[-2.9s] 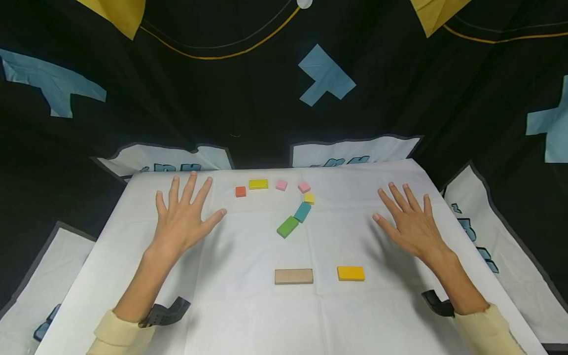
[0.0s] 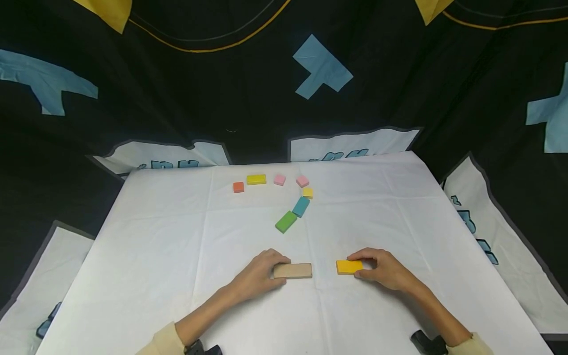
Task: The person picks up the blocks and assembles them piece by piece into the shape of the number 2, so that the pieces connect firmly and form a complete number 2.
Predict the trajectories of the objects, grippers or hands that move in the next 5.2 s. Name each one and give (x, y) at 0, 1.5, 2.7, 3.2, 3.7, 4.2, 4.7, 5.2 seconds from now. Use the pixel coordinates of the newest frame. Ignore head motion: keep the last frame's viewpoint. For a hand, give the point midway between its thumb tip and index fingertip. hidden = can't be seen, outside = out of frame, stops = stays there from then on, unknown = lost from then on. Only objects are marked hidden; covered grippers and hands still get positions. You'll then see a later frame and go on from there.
long natural wood block: (293, 270) (291, 247) stops
orange-yellow rectangular block: (350, 267) (350, 267) (349, 267) (348, 261) (338, 245) (327, 244) (323, 244) (322, 244)
left hand: (281, 270) (279, 246) stops
right hand: (343, 267) (343, 267) (343, 268) (341, 261) (332, 246) (320, 244) (315, 244) (314, 244)

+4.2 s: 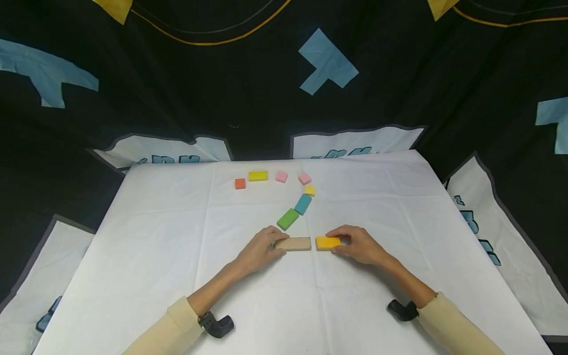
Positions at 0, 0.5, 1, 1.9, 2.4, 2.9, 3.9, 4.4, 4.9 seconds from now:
left hand: (281, 243) (281, 244) (281, 244) (281, 243) (281, 243) (281, 243) (281, 242) (274, 222) (278, 217)
right hand: (322, 242) (317, 242) (316, 242) (311, 242) (305, 242) (304, 243) stops

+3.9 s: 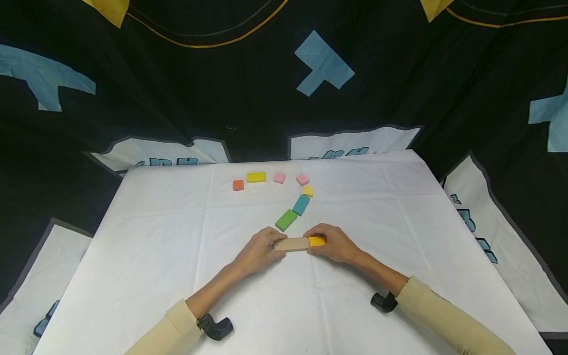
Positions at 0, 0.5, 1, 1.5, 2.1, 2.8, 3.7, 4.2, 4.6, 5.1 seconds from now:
left hand: (279, 243) (272, 222) (276, 218) (279, 217) (280, 219) (280, 220) (280, 224) stops

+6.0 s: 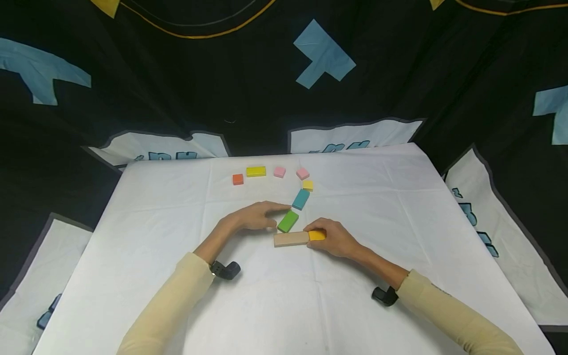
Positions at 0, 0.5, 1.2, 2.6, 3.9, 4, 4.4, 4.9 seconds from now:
left hand: (277, 216) (280, 217) (282, 229) stops
right hand: (299, 237) (299, 237) (299, 237) (298, 235) (299, 192) (299, 192) (295, 196) (294, 196)

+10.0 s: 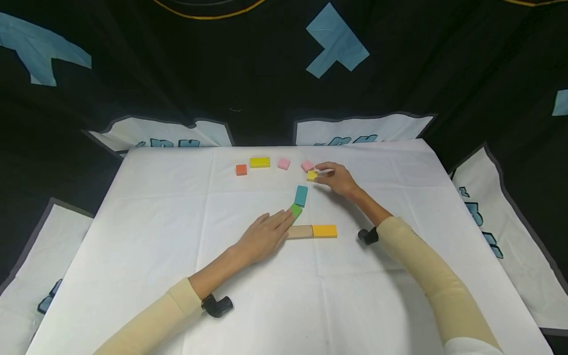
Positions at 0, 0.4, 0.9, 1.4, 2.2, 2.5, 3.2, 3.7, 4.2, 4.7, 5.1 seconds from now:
right hand: (308, 174) (307, 176) (305, 177) (303, 177) (300, 176) (298, 177) stops

